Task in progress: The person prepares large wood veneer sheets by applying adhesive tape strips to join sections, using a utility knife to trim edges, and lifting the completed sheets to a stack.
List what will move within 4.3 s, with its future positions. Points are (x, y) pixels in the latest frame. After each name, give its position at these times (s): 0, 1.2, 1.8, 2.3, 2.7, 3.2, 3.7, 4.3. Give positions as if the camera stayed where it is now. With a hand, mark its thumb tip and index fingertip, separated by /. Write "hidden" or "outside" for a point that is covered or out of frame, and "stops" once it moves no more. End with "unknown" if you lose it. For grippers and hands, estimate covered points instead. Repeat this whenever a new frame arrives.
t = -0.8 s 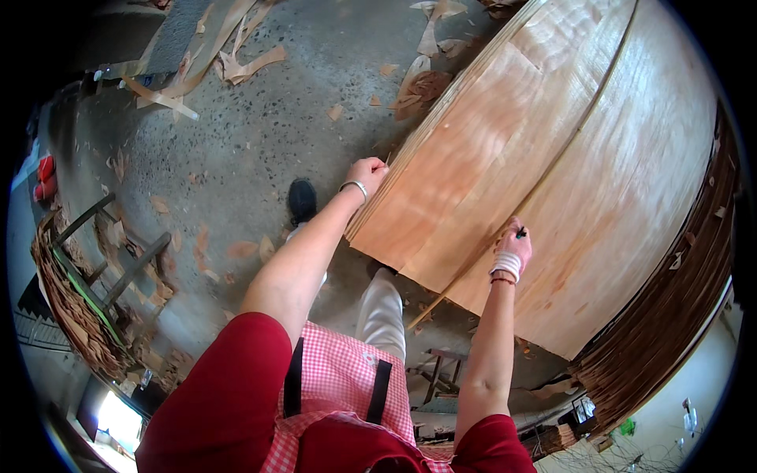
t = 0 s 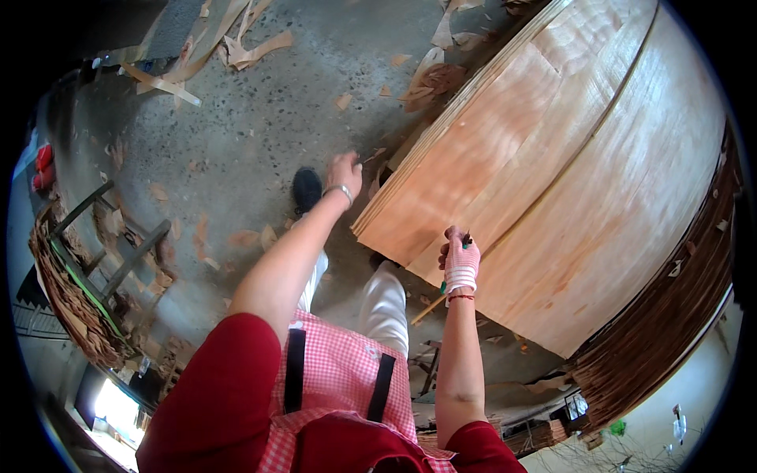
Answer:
green and red utility knife: (466, 241) (457, 256) (467, 273) (487, 266) (514, 217) (489, 223) (479, 227) (479, 227)
clear plastic bottle with white cap: hidden hidden (115, 59) (115, 59) (115, 59) (115, 59) (127, 51) (162, 12)
long thin wooden stick: (582, 150) (582, 150) (582, 150) (582, 150) (636, 68) (618, 49) (627, 58) (627, 58)
large wood veneer sheet: (580, 171) (579, 174) (607, 166) (638, 131) stops
left hand: (357, 164)/(353, 157) (395, 206)/(382, 212) (373, 210)/(363, 212) (265, 260)/(264, 257) (241, 242)/(244, 239) (183, 187)/(185, 179) (126, 62)/(122, 52) (176, 28)/(184, 13)
right hand: (454, 227)/(447, 236) (442, 246)/(438, 253) (458, 269)/(463, 275) (483, 266)/(488, 269) (509, 205)/(504, 215) (486, 226)/(498, 225) (312, 173)/(318, 163) (211, 50)/outside

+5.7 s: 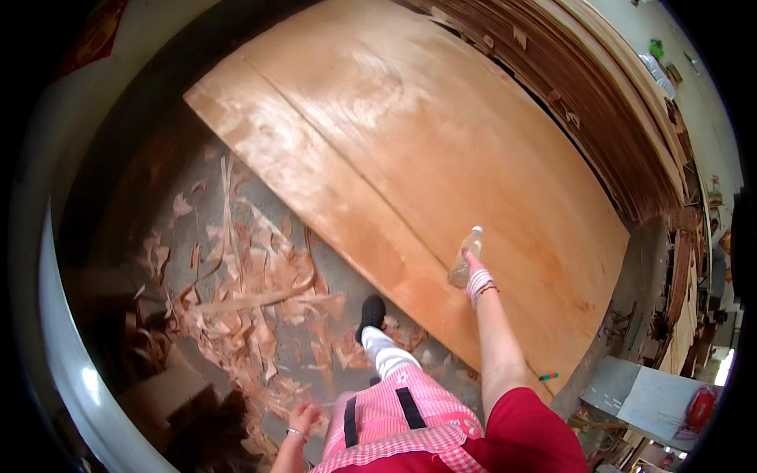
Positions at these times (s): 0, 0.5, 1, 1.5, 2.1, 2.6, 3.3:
clear plastic bottle with white cap: (465, 258) (338, 134) (392, 179) (434, 239) (503, 383) (455, 363) (413, 413)
left hand: (311, 405)/(312, 402) (284, 341)/(287, 342) (249, 283)/(250, 285) (270, 261)/(272, 262) (317, 297)/(316, 295) (421, 328)/(420, 316) (396, 407)/(396, 394)
right hand: (462, 249)/(459, 258) (334, 129)/(338, 141) (387, 183)/(386, 194) (421, 250)/(413, 258) (491, 384)/(487, 383) (437, 386)/(446, 375) (412, 428)/(426, 406)

